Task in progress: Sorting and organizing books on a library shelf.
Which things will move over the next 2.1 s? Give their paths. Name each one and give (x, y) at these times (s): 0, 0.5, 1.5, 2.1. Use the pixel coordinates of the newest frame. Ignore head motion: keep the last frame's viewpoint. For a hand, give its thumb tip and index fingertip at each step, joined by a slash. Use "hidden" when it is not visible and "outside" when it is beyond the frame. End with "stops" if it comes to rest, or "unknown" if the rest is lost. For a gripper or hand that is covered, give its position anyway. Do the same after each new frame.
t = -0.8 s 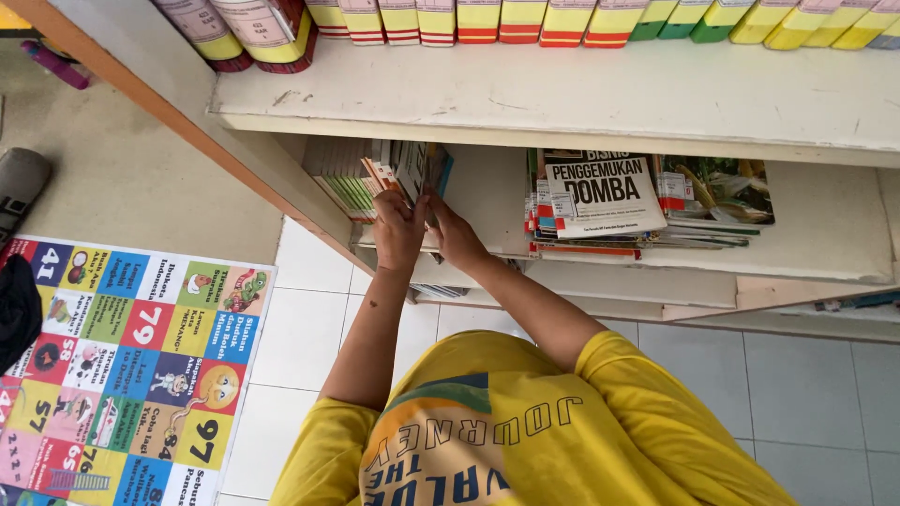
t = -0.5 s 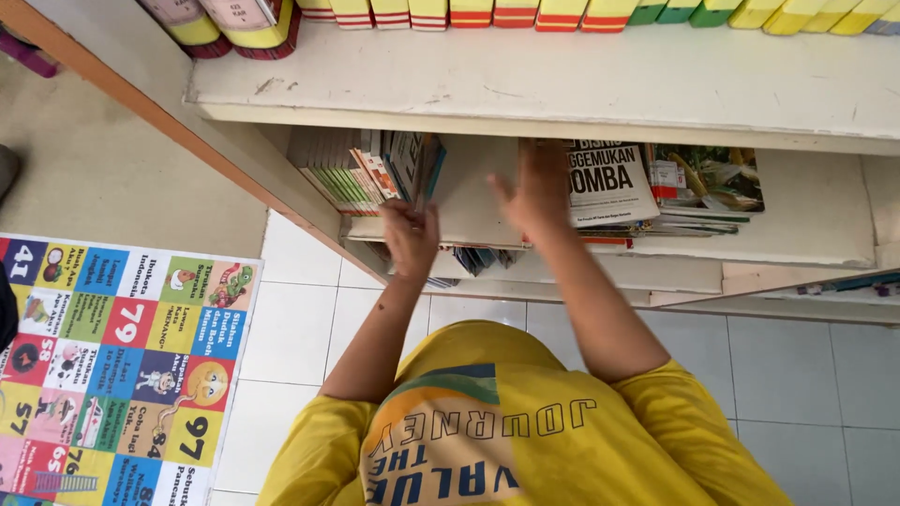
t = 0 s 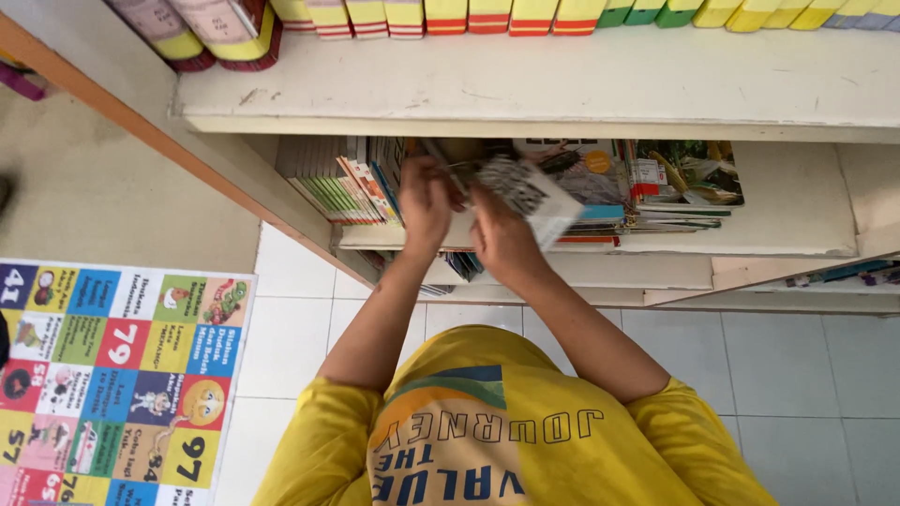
white "Penggemukan Domba" book: (517, 200) (401, 167) (412, 178) (430, 169)
left hand: (430, 175)/(433, 160) (396, 183)/(368, 154) (416, 173)/(382, 154) (515, 155)/(492, 154)
right hand: (482, 219)/(469, 187) (403, 214)/(402, 184) (414, 226)/(416, 166) (509, 220)/(516, 177)

